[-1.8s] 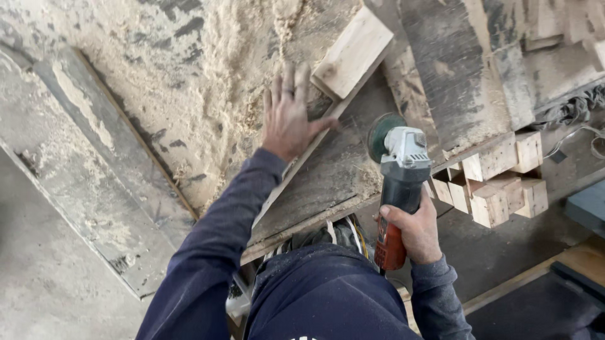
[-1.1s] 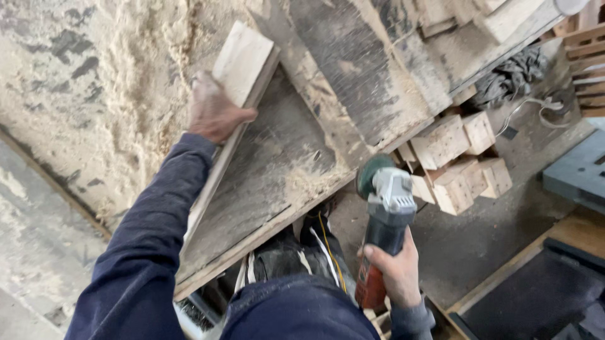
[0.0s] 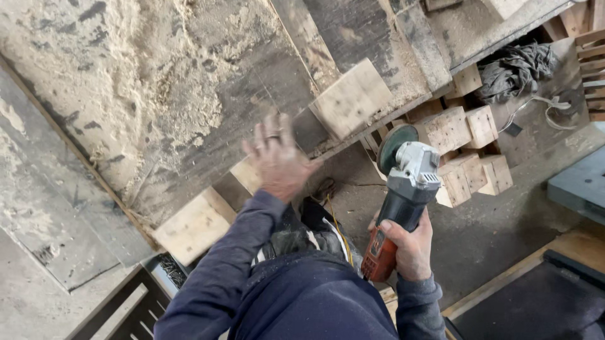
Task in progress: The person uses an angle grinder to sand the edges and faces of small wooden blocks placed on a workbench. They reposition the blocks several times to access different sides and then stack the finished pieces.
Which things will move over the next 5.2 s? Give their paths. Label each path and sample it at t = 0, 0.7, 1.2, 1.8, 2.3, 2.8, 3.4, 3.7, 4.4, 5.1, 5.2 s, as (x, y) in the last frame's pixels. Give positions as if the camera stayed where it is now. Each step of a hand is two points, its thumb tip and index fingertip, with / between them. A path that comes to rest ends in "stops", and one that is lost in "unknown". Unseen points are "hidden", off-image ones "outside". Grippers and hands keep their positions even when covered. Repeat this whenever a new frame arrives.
wooden pallet runner with three blocks: (274, 168) (266, 142) (231, 124) (263, 130) (322, 153) (322, 153) (293, 147) (292, 149) (284, 148) (282, 141) (282, 142)
red and black angle grinder: (402, 206) (385, 218) (376, 242) (398, 240) (393, 215) (395, 215) (364, 240) (360, 232) (360, 228) (358, 219) (355, 224)
left hand: (320, 167)/(284, 116) (273, 149)/(282, 104) (235, 169)/(269, 107) (323, 193)/(349, 144) (347, 277)/(380, 231) (356, 279)/(378, 261) (346, 134)/(328, 144) (344, 134)/(327, 145) stops
right hand: (384, 224)/(394, 200) (367, 235)/(378, 208) (361, 255)/(356, 242) (389, 251)/(391, 227) (390, 218)/(377, 213) (391, 217)/(380, 211) (363, 250)/(354, 233) (357, 237)/(349, 229) (358, 232)/(350, 229) (356, 225)/(347, 223) (354, 224)/(346, 222)

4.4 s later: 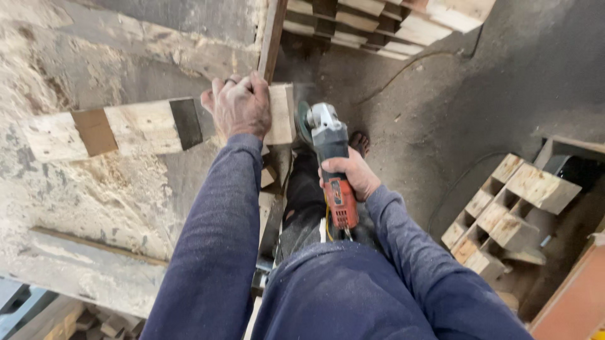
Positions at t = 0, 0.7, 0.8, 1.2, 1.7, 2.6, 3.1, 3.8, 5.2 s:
wooden pallet runner with three blocks: (157, 127) (150, 122) (151, 123) (150, 122) (147, 116) (145, 116) (144, 116) (144, 119) (148, 121)
red and black angle grinder: (332, 159) (327, 149) (329, 156) (329, 150) (328, 148) (328, 143) (328, 158) (330, 152) (328, 170)
right hand: (327, 165)/(324, 163) (324, 157)/(320, 158) (324, 157)/(321, 158) (324, 152)/(321, 154) (323, 157)/(321, 151) (322, 146)/(321, 147) (322, 164)/(323, 155) (325, 153)/(322, 150) (324, 180)/(323, 170)

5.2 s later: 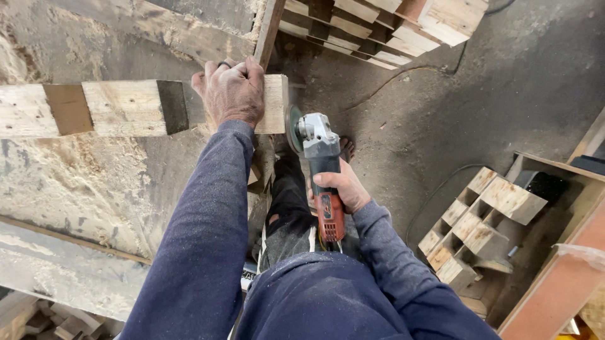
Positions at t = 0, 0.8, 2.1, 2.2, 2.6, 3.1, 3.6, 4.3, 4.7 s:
wooden pallet runner with three blocks: (135, 108) (134, 110) (129, 96) (129, 97) (133, 96) (130, 94) (129, 96) (129, 90) (130, 91)
red and black angle grinder: (323, 170) (323, 154) (323, 148) (326, 154) (322, 151) (320, 143) (319, 149) (318, 169) (320, 166)
right hand: (320, 180)/(318, 170) (320, 159)/(317, 157) (318, 150)/(313, 150) (318, 158)/(317, 149) (316, 158)/(313, 149) (316, 149)/(313, 144) (315, 153)/(311, 146) (311, 176)/(305, 173) (314, 174)/(311, 160)

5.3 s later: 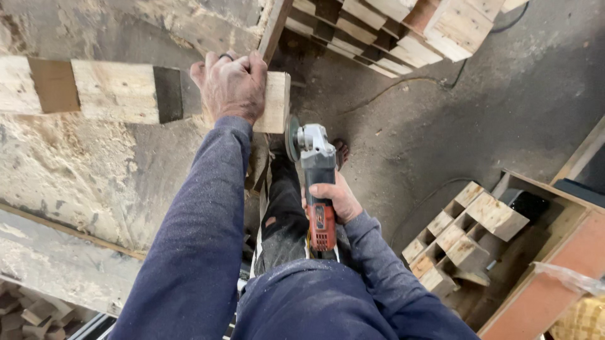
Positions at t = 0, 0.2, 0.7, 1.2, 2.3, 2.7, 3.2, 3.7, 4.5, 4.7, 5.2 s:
wooden pallet runner with three blocks: (129, 93) (129, 94) (130, 99) (130, 98) (131, 99) (130, 100) (130, 93) (133, 96) (172, 62) stops
red and black angle grinder: (319, 181) (321, 176) (326, 171) (326, 159) (328, 140) (328, 146) (329, 165) (324, 160) (410, 161) (383, 149) (296, 145)
left hand: (255, 53)/(254, 74) (255, 55)/(254, 79) (254, 53)/(254, 75) (256, 54)/(255, 77) (256, 56)/(255, 81) (259, 56)/(256, 75) (260, 53)/(258, 80) (259, 55)/(258, 74) (373, 244)/(383, 211) (349, 238)/(346, 201) (227, 172)/(213, 123)
right hand: (315, 188)/(310, 178) (316, 182)/(311, 173) (323, 176)/(318, 173) (322, 164)/(317, 158) (326, 146)/(320, 141) (324, 152)/(317, 148) (322, 169)/(318, 157) (318, 162)/(315, 155) (410, 163)/(387, 162) (386, 150)/(363, 146) (293, 150)/(284, 140)

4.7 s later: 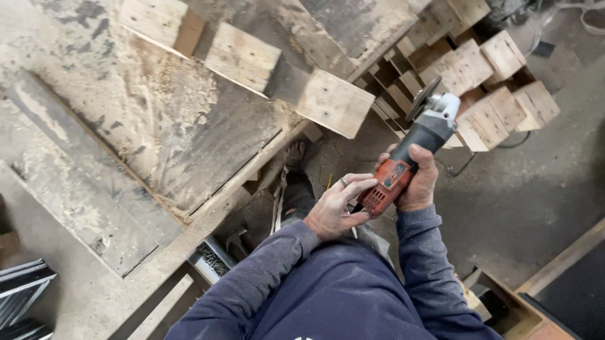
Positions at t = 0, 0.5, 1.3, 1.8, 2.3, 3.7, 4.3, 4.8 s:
wooden pallet runner with three blocks: (246, 62) (246, 62) (231, 69) (229, 57) (217, 60) (180, 69) stops
red and black angle grinder: (413, 151) (345, 128) (357, 144) (368, 153) (358, 154) (333, 173) (322, 173) (324, 171)
left hand: (369, 219)/(375, 182) (279, 142)/(281, 101) (225, 17)/(198, 1) (203, 28)/(172, 22) (300, 111)/(312, 55) (310, 71)/(306, 61) (308, 61)/(299, 77) (306, 63)/(298, 77)
right hand: (416, 150)/(396, 148) (343, 128)/(335, 126) (354, 146)/(347, 142) (364, 155)/(352, 153) (351, 157)/(341, 157) (325, 174)/(324, 168) (314, 174)/(316, 167) (316, 171)/(317, 167)

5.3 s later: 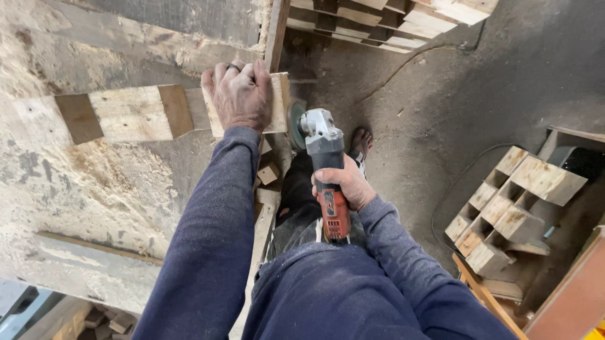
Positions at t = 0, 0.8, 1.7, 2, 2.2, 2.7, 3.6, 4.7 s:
red and black angle grinder: (327, 168) (326, 163) (326, 158) (328, 155) (330, 164) (331, 165) (335, 150) (329, 142)
right hand: (320, 173)/(319, 162) (321, 169)/(321, 157) (319, 162)/(319, 162) (320, 160)/(321, 157) (325, 170)/(323, 160) (324, 169)/(324, 162) (330, 155)/(326, 150) (323, 153)/(322, 152)

